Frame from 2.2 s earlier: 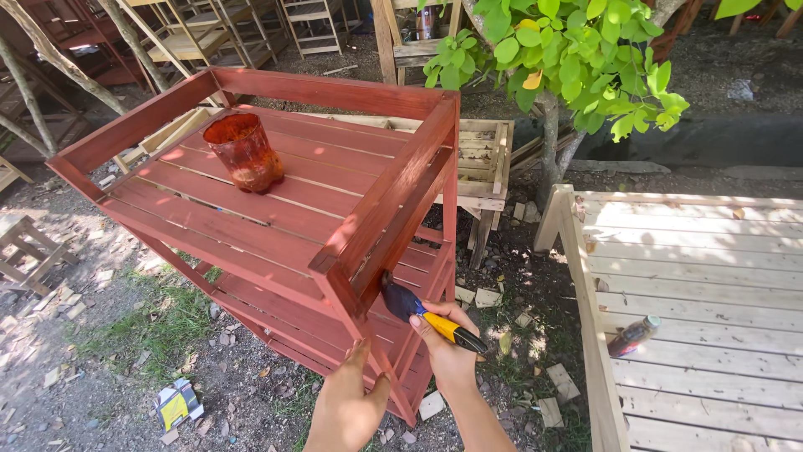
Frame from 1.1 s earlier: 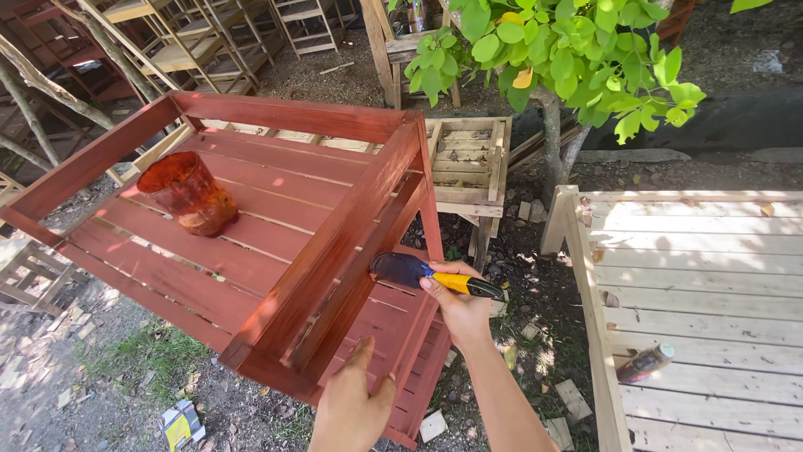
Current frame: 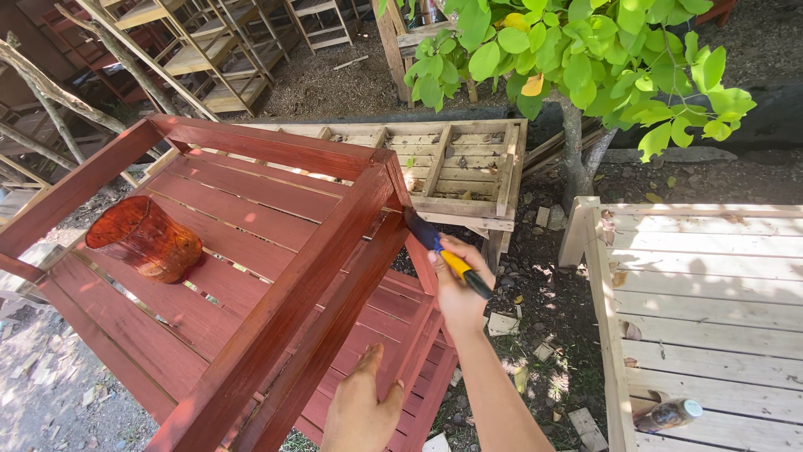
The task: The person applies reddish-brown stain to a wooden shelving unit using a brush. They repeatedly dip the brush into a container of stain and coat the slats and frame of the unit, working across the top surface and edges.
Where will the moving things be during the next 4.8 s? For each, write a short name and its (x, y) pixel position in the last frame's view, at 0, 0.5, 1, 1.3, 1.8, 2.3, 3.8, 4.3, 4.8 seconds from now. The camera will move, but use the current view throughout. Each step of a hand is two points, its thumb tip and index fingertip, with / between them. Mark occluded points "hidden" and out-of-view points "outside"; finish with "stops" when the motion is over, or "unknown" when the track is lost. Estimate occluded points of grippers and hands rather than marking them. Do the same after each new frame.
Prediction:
yellow-handled paintbrush: (442, 252) (460, 252) (424, 285) (399, 352) (419, 313) (420, 311) outside outside outside
left hand: (394, 384)/(372, 340) (393, 385)/(373, 342) (389, 392)/(368, 349) (372, 405)/(347, 361) (361, 418)/(338, 370) (363, 423)/(340, 377) outside outside outside
right hand: (431, 254)/(440, 245) (449, 249)/(459, 241) (412, 287)/(421, 278) (389, 357)/(397, 347) (416, 314)/(425, 302) (413, 312)/(424, 300) outside/(330, 440) outside/(346, 449) outside

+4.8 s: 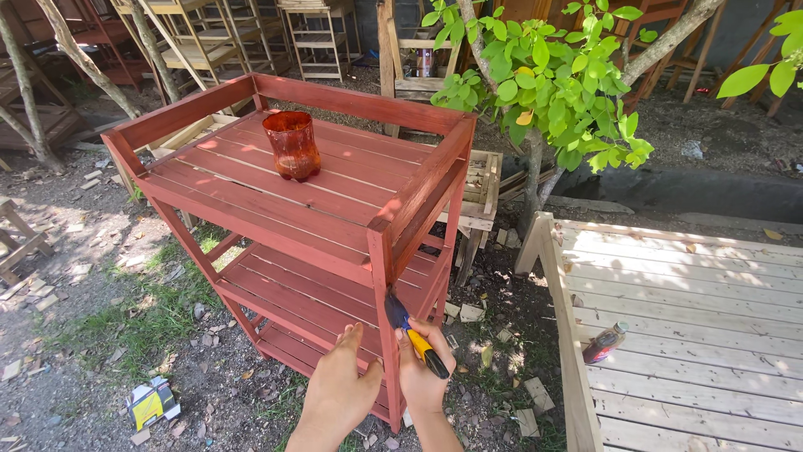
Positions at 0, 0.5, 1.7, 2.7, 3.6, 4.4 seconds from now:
yellow-handled paintbrush: (410, 331) (419, 310) (408, 307) (365, 341) (379, 332) (399, 322)
left hand: (374, 364)/(353, 326) (374, 351)/(353, 313) (360, 276)/(350, 242) (336, 322)/(350, 279) (333, 318)/(347, 274) (341, 314)/(360, 266)
right hand: (401, 334)/(408, 326) (410, 311)/(419, 302) (401, 313)/(406, 299) (362, 324)/(375, 318) (372, 312)/(389, 307) (387, 306)/(404, 296)

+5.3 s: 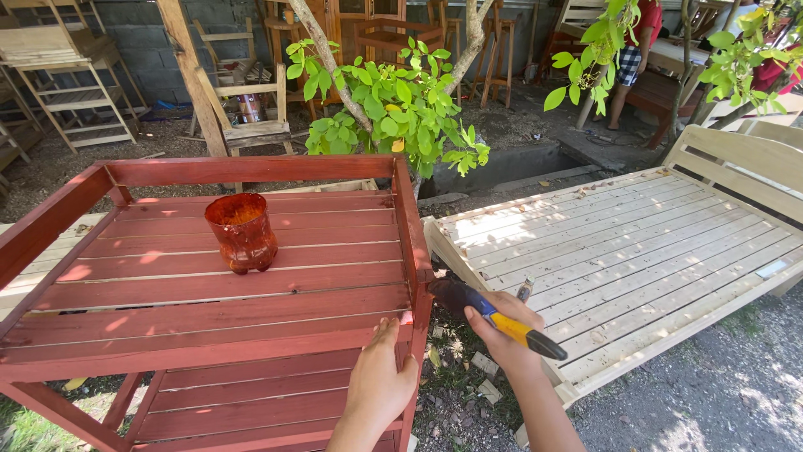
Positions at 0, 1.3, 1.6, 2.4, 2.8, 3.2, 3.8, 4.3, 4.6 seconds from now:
yellow-handled paintbrush: (491, 315) (448, 368) (457, 374) (342, 331) (228, 280) (200, 264) (333, 212) (351, 189) (296, 207)
left hand: (406, 358)/(391, 319) (376, 383)/(358, 343) (356, 393)/(338, 353) (284, 355)/(267, 316) (186, 314)/(159, 283) (142, 307)/(115, 282) (247, 267)/(218, 224) (276, 263)/(264, 226) (273, 265)/(261, 221)
right hand: (469, 310)/(474, 297) (434, 367)/(442, 351) (439, 367)/(449, 353) (320, 329)/(331, 318) (200, 278)/(212, 266) (173, 257)/(191, 241) (320, 194)/(332, 196) (337, 182)/(344, 177) (283, 210)/(295, 201)

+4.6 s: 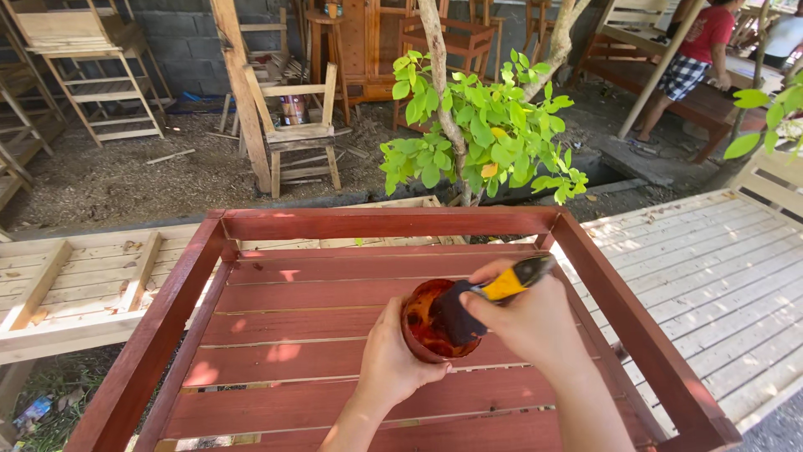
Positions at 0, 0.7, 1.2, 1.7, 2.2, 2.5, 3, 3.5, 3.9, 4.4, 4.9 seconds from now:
yellow-handled paintbrush: (484, 295) (523, 344) (680, 406) (732, 416) (780, 426) (651, 360) (378, 268) (305, 258) (270, 256) stops
cut plastic bottle stain cup: (438, 323) (511, 359) (633, 389) (645, 394) (635, 393) (578, 377) (578, 377) hidden hidden hidden hidden
left hand: (449, 367)/(420, 302) (520, 405)/(494, 320) (633, 440)/(599, 353) (639, 448)/(601, 347) (630, 444)/(578, 335) (500, 365)/(475, 308) (322, 333)/(293, 291) (286, 317)/(252, 288) (280, 320)/(249, 293) (271, 317)/(246, 288) (272, 323)/(253, 295)
right hand: (470, 300)/(479, 285) (510, 354)/(515, 330) (671, 418)/(670, 391) (723, 400)/(725, 393) (785, 412)/(786, 407) (655, 346)/(667, 346) (368, 257)/(372, 251) (291, 261)/(299, 245) (259, 257)/(268, 241) stops

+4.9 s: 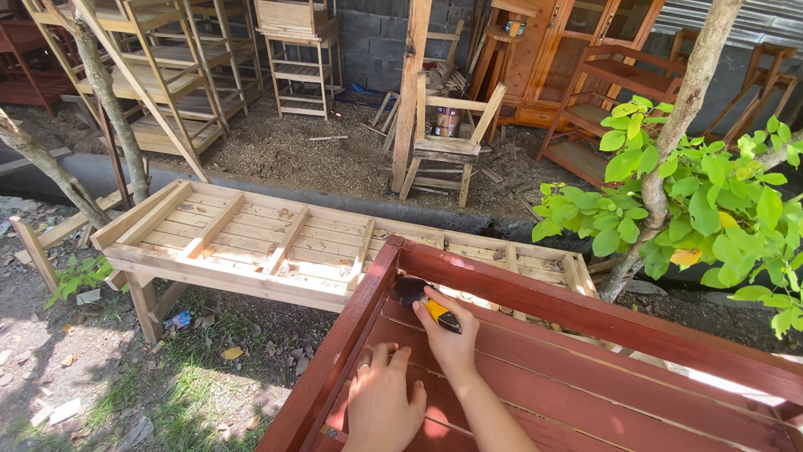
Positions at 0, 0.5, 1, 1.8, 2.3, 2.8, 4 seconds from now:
yellow-handled paintbrush: (428, 304) (422, 296) (496, 325) (491, 335) (624, 369) (437, 298) (700, 411)
left hand: (417, 386)/(405, 343) (412, 389)/(400, 345) (442, 391)/(430, 346) (437, 401)/(442, 364) (438, 399)/(439, 378) (404, 392)/(404, 356) (540, 439)/(540, 406)
right hand: (418, 305)/(428, 288) (412, 296)/(423, 280) (489, 322)/(498, 311) (483, 331)/(492, 324) (617, 366)/(619, 362) (434, 296)/(440, 294) (693, 402)/(713, 402)

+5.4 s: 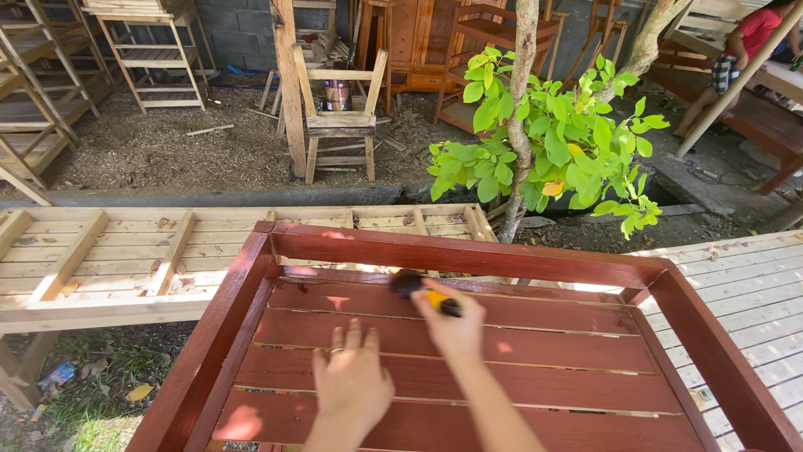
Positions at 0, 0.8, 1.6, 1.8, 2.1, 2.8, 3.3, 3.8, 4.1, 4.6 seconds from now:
yellow-handled paintbrush: (427, 294) (541, 321) (593, 319) (605, 324) (521, 323) (596, 329) (621, 331) (624, 322) (652, 346) (624, 332)
left hand: (376, 370)/(367, 327) (488, 379)/(493, 363) (472, 363)/(476, 344) (472, 367)/(470, 346) (465, 364)/(459, 343) (497, 374)/(490, 359) (491, 377)/(487, 362) (490, 376)/(487, 358) (488, 375)/(487, 360) (482, 377)/(487, 362)
right hand: (418, 295)/(427, 280) (533, 321)/(545, 308) (582, 317)/(600, 308) (594, 320)/(613, 312) (514, 325)/(522, 311) (589, 324)/(604, 318) (615, 325)/(631, 323) (615, 315)/(630, 313) (643, 335)/(663, 336) (614, 324)/(626, 322)

